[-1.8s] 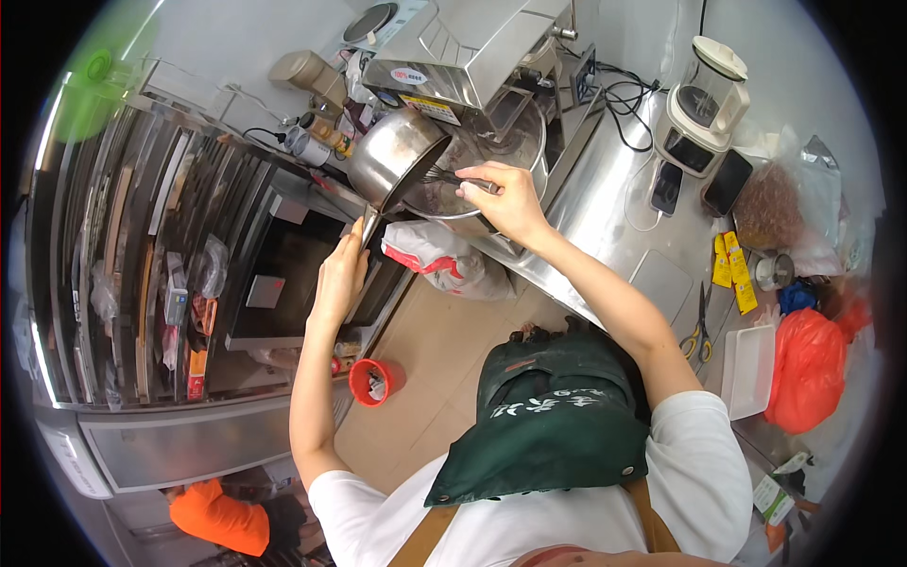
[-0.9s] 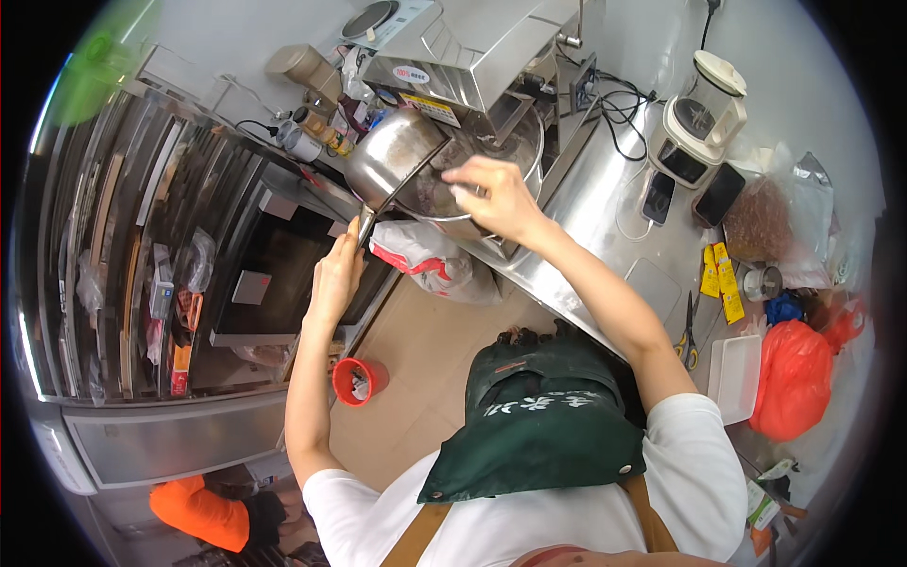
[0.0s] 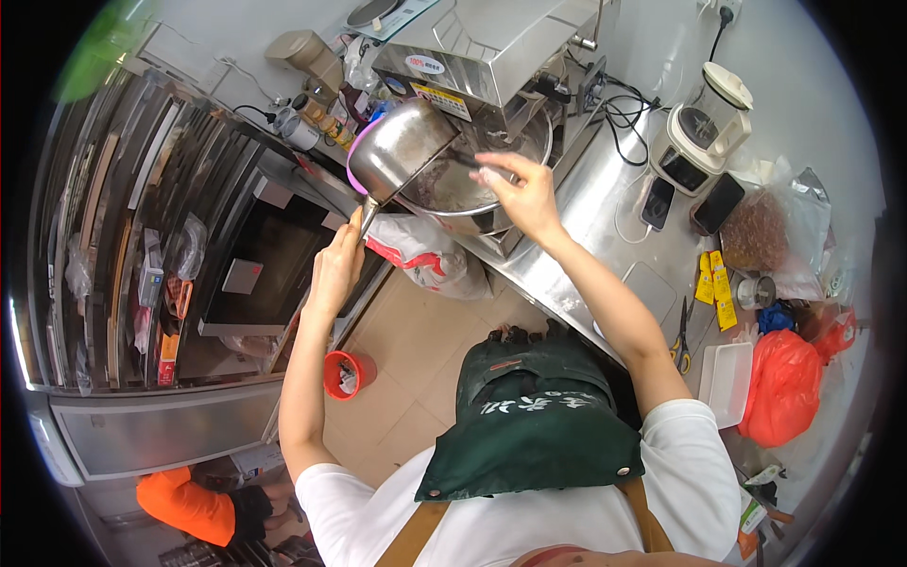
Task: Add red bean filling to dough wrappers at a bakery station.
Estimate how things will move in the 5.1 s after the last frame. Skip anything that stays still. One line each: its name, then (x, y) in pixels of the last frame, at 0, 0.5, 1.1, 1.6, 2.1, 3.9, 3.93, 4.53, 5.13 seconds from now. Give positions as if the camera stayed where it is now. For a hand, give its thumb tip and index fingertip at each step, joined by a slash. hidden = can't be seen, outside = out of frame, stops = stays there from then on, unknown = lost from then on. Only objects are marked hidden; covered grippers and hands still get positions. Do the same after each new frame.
steel saucepan: (402, 149) (401, 148) (403, 149) (358, 180) (582, 249) (615, 188) stops
wire whisk: (468, 162) (458, 159) (464, 172) (498, 174) (607, 257) hidden hidden (628, 194) (628, 194)
wire mixer bowl guard: (468, 26) (468, 26) (468, 26) (468, 26) (468, 26) (463, 158) (463, 160) (496, 164) (496, 164)
left hand: (356, 245)/(358, 211) (354, 241)/(359, 206) (359, 240)/(361, 205) (355, 284)/(350, 254) (546, 316)/(552, 305) (394, 64)/(382, 61) (410, 44)/(397, 35) outside (567, 10)/outside
right hand: (482, 180)/(476, 165) (463, 170)/(457, 153) (478, 183)/(470, 169) (524, 198)/(516, 178) (629, 290)/(629, 261) (561, 101)/(561, 117) (565, 101)/(561, 114) (584, 124)/(592, 114) (590, 121)/(592, 116)

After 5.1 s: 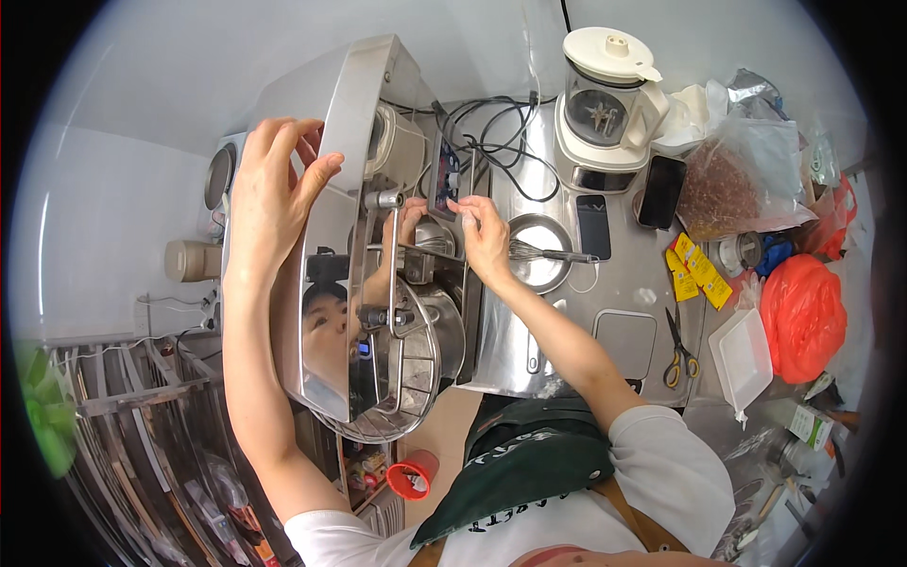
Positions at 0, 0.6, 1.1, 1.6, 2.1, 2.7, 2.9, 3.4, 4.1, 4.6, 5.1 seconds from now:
white rectangular plastic tray: (741, 359) (741, 359) (741, 359) (741, 359) (741, 359) (741, 359) (741, 359) (741, 359) (741, 359) (746, 361) (761, 351)
left hand: (332, 158)/(315, 127) (335, 158)/(319, 129) (322, 155)/(316, 122) (336, 162)/(321, 130) (322, 150)/(308, 132) (321, 126)/(322, 105) (318, 135)/(315, 108) (449, 440)/(478, 422) (659, 444)/(668, 441) (703, 377)/(716, 374) (731, 148)/(730, 125)
right hand: (467, 212)/(466, 202) (469, 209)/(468, 202) (475, 212)/(474, 203) (473, 217)/(472, 208) (490, 255)/(484, 247) (511, 396)/(506, 391) (533, 420)/(527, 417) (608, 459)/(600, 458) (667, 478)/(661, 479) (706, 469)/(698, 465) (786, 325)/(786, 320)

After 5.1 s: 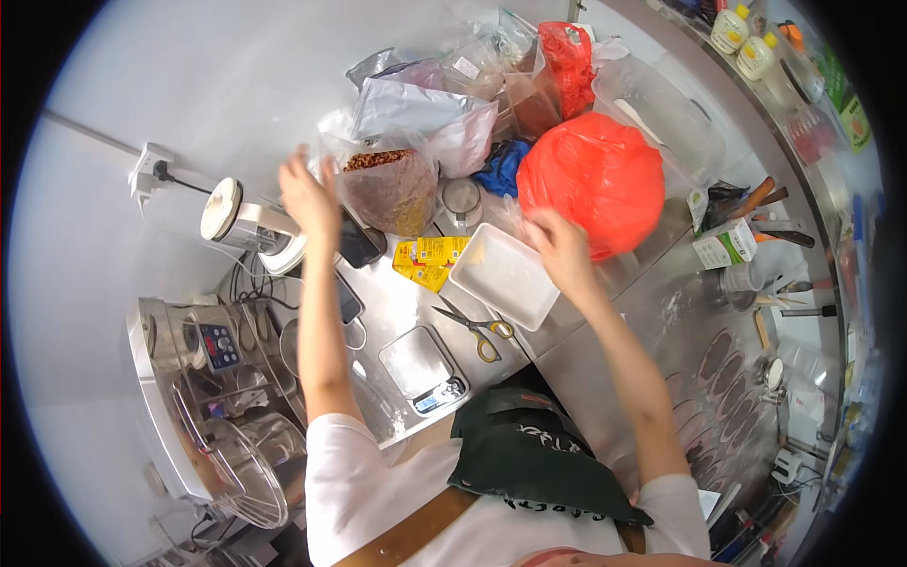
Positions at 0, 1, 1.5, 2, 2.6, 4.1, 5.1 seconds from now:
clear plastic bag of red beans: (388, 187) (341, 202) (620, 249) (636, 277) (616, 278) (589, 271) (615, 268)
handful of red beans: hidden hidden hidden hidden hidden (614, 254) (706, 324)
left hand: (332, 169)/(312, 159) (246, 110)/(253, 123) (562, 218)/(557, 235) (604, 278)/(595, 271) (613, 235)/(601, 240) (617, 234)/(599, 236) (697, 291)/(707, 280)
right hand: (523, 228)/(527, 221) (441, 156)/(432, 162) (703, 215)/(697, 212) (704, 266)/(706, 256) (662, 316)/(671, 320) (609, 251)/(610, 245) (715, 301)/(700, 313)

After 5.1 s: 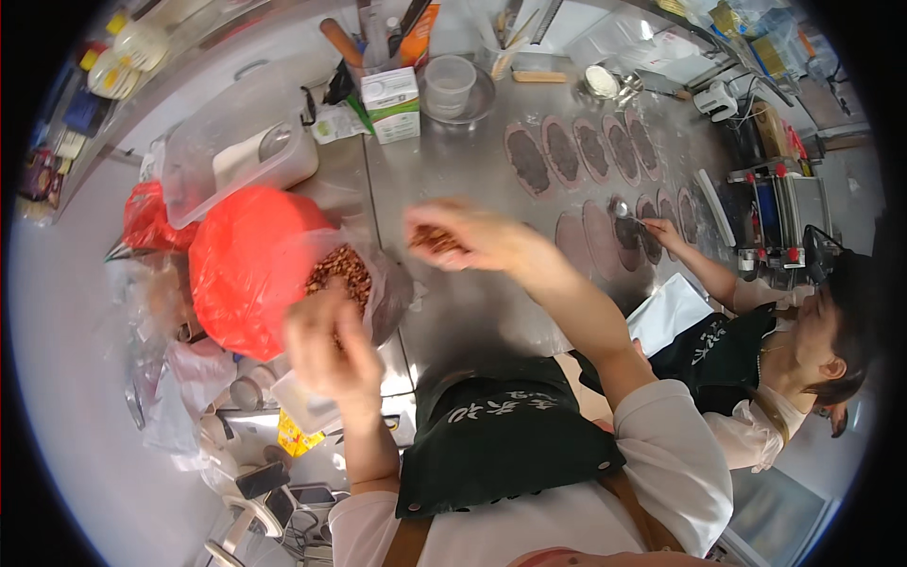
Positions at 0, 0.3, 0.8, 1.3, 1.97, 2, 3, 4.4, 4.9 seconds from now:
clear plastic bag of red beans: (347, 283) (350, 306) stops
handful of red beans: (435, 240) (552, 170) (536, 179) (532, 156) (527, 148) (527, 148) (566, 139) (562, 149) (562, 149)
left hand: (350, 293)/(339, 276) (503, 196)/(501, 181) (538, 187)/(534, 176) (518, 164)/(517, 156) (514, 154)/(514, 143) (514, 154)/(514, 142) (556, 155)/(553, 139) (558, 180)/(560, 164) (522, 244)/(524, 231)
right hand: (412, 213)/(417, 241) (549, 154)/(543, 168) (542, 166)/(544, 170) (532, 146)/(534, 148) (531, 138)/(531, 140) (532, 138)/(531, 140) (569, 145)/(566, 130) (597, 168)/(595, 155) (583, 159)/(579, 151)

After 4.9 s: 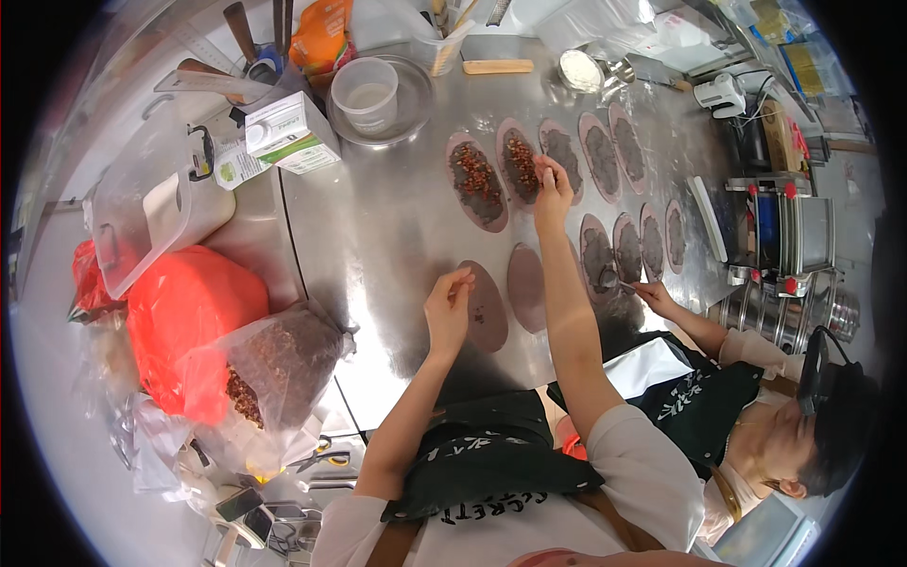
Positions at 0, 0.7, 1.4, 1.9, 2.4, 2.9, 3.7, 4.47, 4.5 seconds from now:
left hand: (464, 285)/(467, 270) (446, 303)/(450, 289) (437, 313)/(442, 299) (450, 256)/(446, 244) (464, 222)/(459, 217) (461, 210)/(460, 203) (446, 236)/(447, 225) (311, 445)/(260, 435) (309, 445)/(270, 437)
right hand: (548, 169)/(543, 158) (544, 161)/(540, 153) (497, 189)/(490, 178) (502, 186)/(496, 169) (495, 213)/(499, 207) (489, 190)/(489, 183) (567, 150)/(563, 145) (270, 438)/(250, 430) (265, 429)/(247, 423)

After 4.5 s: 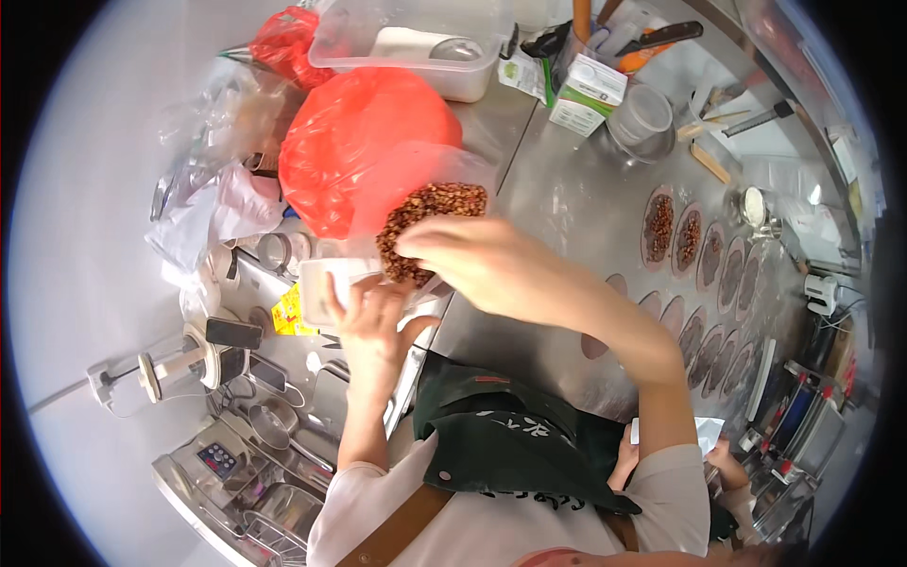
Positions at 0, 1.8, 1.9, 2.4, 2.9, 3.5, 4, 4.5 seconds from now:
handful of red beans: hidden (691, 207) (718, 244) (711, 259) (712, 267) (710, 264) (711, 242) (709, 249)
left hand: (434, 317)/(406, 283) (548, 291)/(555, 287) (559, 290)/(569, 285) (575, 275)/(587, 266) (585, 266)/(594, 261) (684, 263)/(687, 259) (704, 234)/(707, 232) (701, 249)/(703, 245)
right hand: (442, 266)/(427, 248) (695, 194)/(689, 195) (720, 228)/(711, 229) (714, 252)/(714, 255) (723, 258)/(719, 262) (731, 265)/(726, 264) (723, 237)/(722, 234) (724, 252)/(724, 247)

